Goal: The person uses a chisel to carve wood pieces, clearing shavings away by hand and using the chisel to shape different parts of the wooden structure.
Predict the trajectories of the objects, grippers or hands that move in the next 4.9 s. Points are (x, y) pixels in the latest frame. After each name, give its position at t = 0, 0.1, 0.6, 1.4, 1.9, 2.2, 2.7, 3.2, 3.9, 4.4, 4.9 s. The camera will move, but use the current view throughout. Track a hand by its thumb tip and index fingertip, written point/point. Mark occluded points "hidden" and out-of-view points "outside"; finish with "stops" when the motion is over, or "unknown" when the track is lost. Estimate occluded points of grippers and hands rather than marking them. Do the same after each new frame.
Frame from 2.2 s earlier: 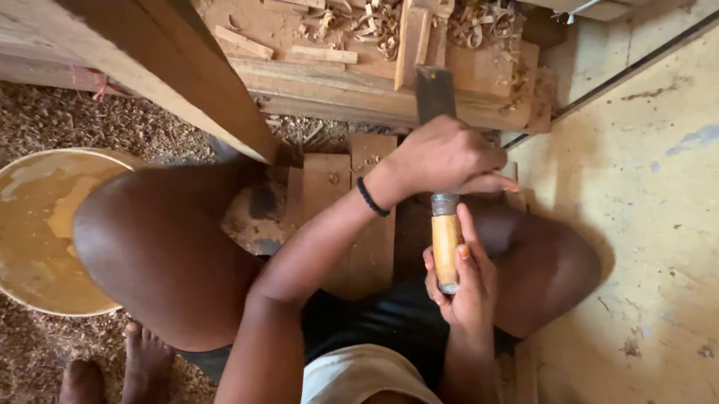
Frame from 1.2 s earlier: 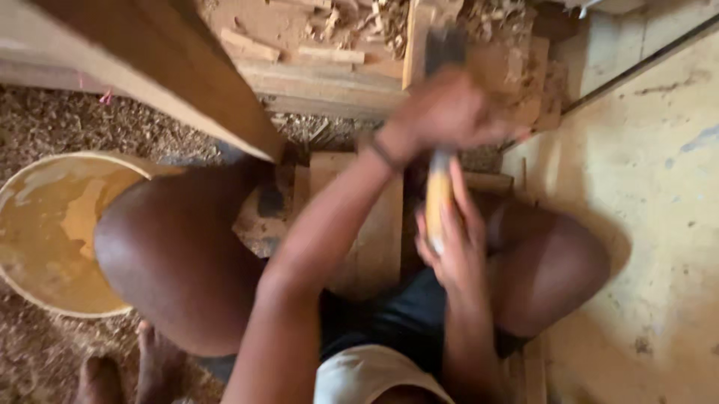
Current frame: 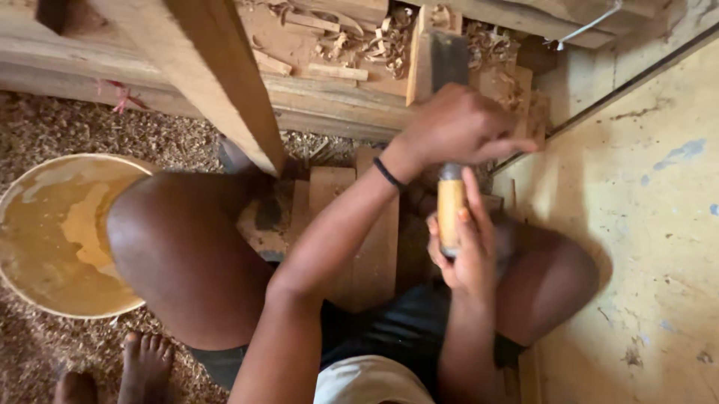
wide chisel with wooden handle: (451, 164) (463, 175) (462, 205) (448, 198) (452, 194) (449, 192) (448, 186) (439, 168) (439, 187) (434, 136) (435, 129)
left hand: (528, 150)/(494, 138) (537, 161)/(502, 149) (533, 195)/(495, 189) (519, 180)/(483, 176) (521, 175)/(485, 172) (516, 171)/(477, 168) (514, 157)/(479, 159) (499, 143)/(478, 140) (501, 162)/(476, 161) (500, 113)/(478, 108) (506, 98)/(473, 101)
right hand: (467, 210)/(469, 169) (480, 224)/(478, 178) (477, 251)/(474, 212) (466, 242)/(458, 206) (478, 240)/(465, 203) (472, 237)/(462, 202) (468, 234)/(460, 199) (451, 208)/(452, 175) (444, 226)/(446, 193) (451, 174)/(445, 141) (448, 170)/(444, 138)

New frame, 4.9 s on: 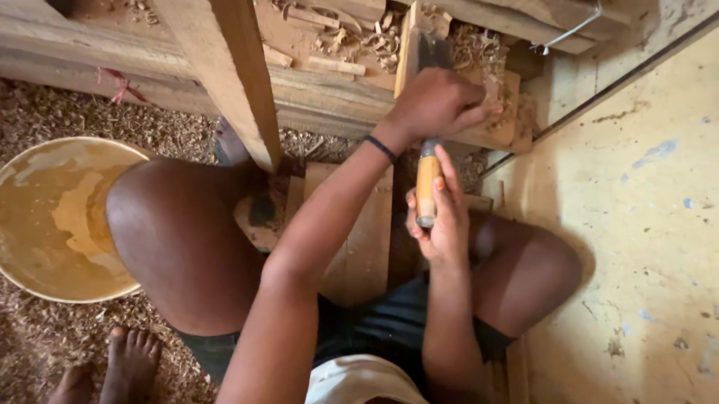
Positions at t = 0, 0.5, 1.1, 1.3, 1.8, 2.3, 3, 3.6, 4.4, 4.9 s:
wide chisel with wooden handle: (429, 140) (437, 153) (440, 200) (434, 195) (437, 190) (435, 176) (429, 175) (432, 130) (466, 164) (459, 165)
left hand: (496, 113)/(465, 115) (503, 127)/(472, 127) (507, 179)/(470, 176) (496, 173)/(468, 171) (500, 165)/(465, 164) (490, 151)/(466, 149) (484, 151)/(458, 150) (457, 103)/(443, 100) (421, 93)/(417, 59) (418, 82)/(405, 55)
right hand: (441, 180)/(437, 149) (448, 194)/(444, 161) (453, 246)/(445, 211) (443, 242)/(438, 208) (457, 234)/(445, 201) (452, 220)/(443, 189) (437, 218)/(428, 187) (460, 173)/(446, 143) (459, 214)/(477, 183) (454, 213)/(470, 184)

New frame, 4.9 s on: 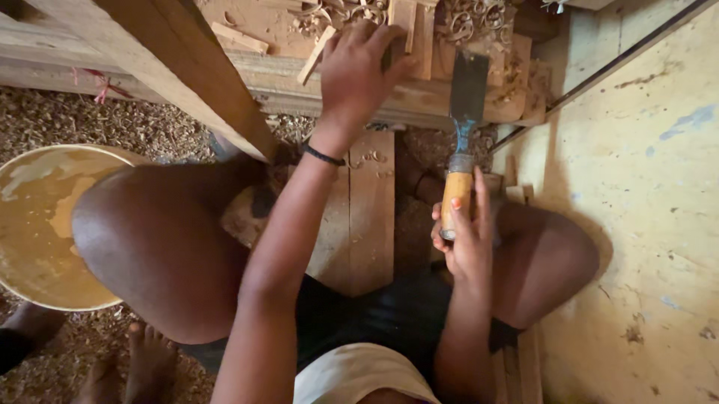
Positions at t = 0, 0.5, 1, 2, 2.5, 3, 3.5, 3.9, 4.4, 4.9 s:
wide chisel with wooden handle: (462, 148) (469, 163) (439, 173) (429, 125) (479, 174) (455, 177) (451, 177) (440, 172) (436, 132) (480, 164)
left hand: (413, 60)/(396, 30) (487, 123)/(487, 50) (501, 155)/(467, 146) (497, 87)/(468, 84) (551, 168)/(504, 153) (520, 155)/(477, 153) (516, 154)/(472, 151) (504, 142)/(471, 144) (502, 102)/(481, 94) (418, 70)/(395, 28)
right hand: (457, 200)/(474, 167) (481, 222)/(487, 187) (465, 229)/(459, 191) (430, 172)/(444, 140) (506, 229)/(499, 181) (483, 225)/(476, 183) (477, 223)/(472, 185) (458, 222)/(463, 184) (449, 172)/(456, 139) (484, 219)/(497, 185)

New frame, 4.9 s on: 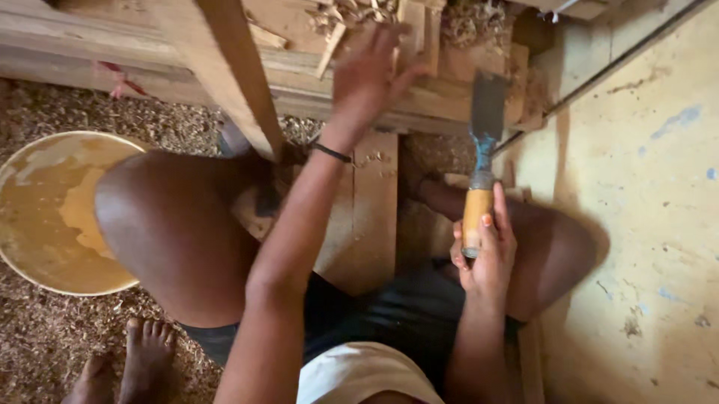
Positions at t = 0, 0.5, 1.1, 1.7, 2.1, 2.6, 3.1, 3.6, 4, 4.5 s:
wide chisel with wooden handle: (483, 164) (450, 164) (437, 144) (433, 125) (477, 144) (455, 158) (447, 165) (438, 163) (440, 157) (436, 132)
small thin wooden strip: (427, 31) (427, 31) (427, 31) (422, 30) (418, 30) (414, 30) (419, 19) stops
left hand: (424, 71)/(403, 32) (506, 156)/(489, 133) (493, 117)/(466, 117) (478, 98)/(463, 93) (422, 71)/(408, 33) (407, 68)/(395, 38) (490, 151)/(492, 104) (486, 131)/(470, 130) (488, 123)/(466, 124) (486, 96)/(468, 101)
right hand: (488, 216)/(499, 184) (476, 211)/(469, 178) (455, 191)/(457, 159) (453, 163)/(450, 133) (474, 193)/(488, 163) (466, 207)/(464, 181) (468, 221)/(458, 189) (455, 220)/(453, 188) (452, 212)/(455, 181) (442, 180)/(445, 154)

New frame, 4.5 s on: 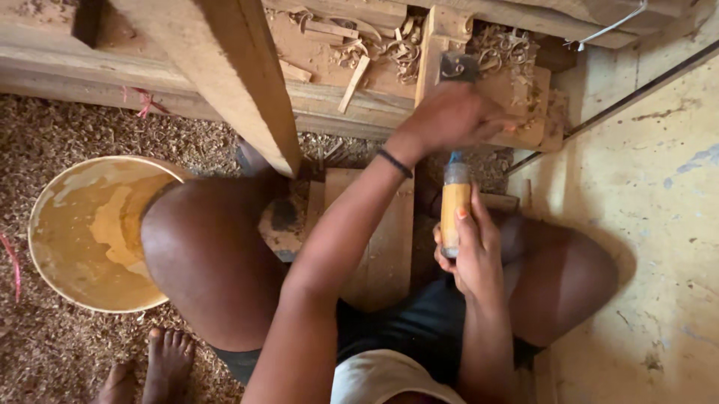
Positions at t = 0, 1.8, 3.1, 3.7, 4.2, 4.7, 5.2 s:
wide chisel with wooden handle: (456, 157) (455, 170) (457, 169) (454, 171) stops
small thin wooden strip: (294, 72) hidden hidden hidden (344, 55) (357, 74) (371, 85)
left hand: (508, 124)/(490, 127) outside (314, 10)/outside (385, 83)/(331, 42) (342, 69)/(316, 34) (355, 80)/(341, 63) (366, 73)/(353, 82)
right hand: (462, 207)/(465, 178) (437, 225)/(458, 198) (435, 218)/(444, 200) (431, 219)/(443, 199) stops

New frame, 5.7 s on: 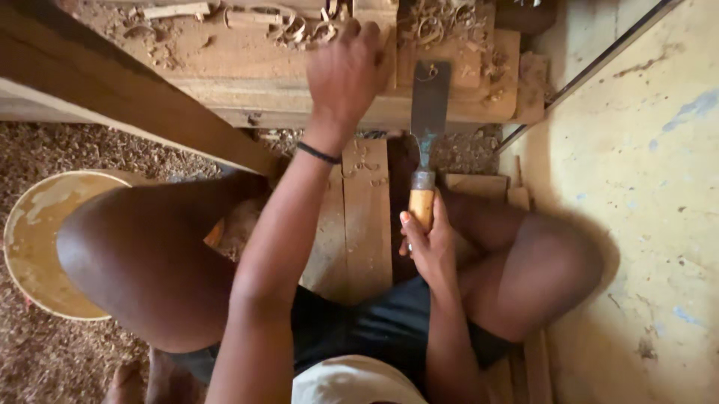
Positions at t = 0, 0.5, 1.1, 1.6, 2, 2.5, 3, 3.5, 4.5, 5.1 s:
wide chisel with wooden handle: (424, 159) (425, 161) (427, 157) (456, 161) (436, 180) (437, 188) (437, 182) (439, 180) (446, 187) (467, 192)
small thin wooden strip: (380, 47) (378, 38) (375, 37) (364, 39) (364, 39) (364, 39) (364, 39) (364, 39) (379, 44) (384, 39)
left hand: (379, 34)/(369, 45) (385, 25)/(371, 41) (390, 52)/(356, 35) (446, 132)/(436, 82) (492, 191)/(486, 151) (494, 196)/(465, 181) (388, 98)/(356, 42) (390, 105)/(358, 43) (399, 86)/(381, 21) (386, 71)/(368, 23)
right hand: (403, 214)/(423, 187) (402, 217)/(422, 190) (422, 216)/(416, 197) (468, 214)/(443, 196) (448, 232)/(460, 194) (458, 242)/(460, 203) (448, 237)/(458, 203) (447, 237)/(458, 203) (458, 244)/(467, 210) (470, 252)/(486, 215)

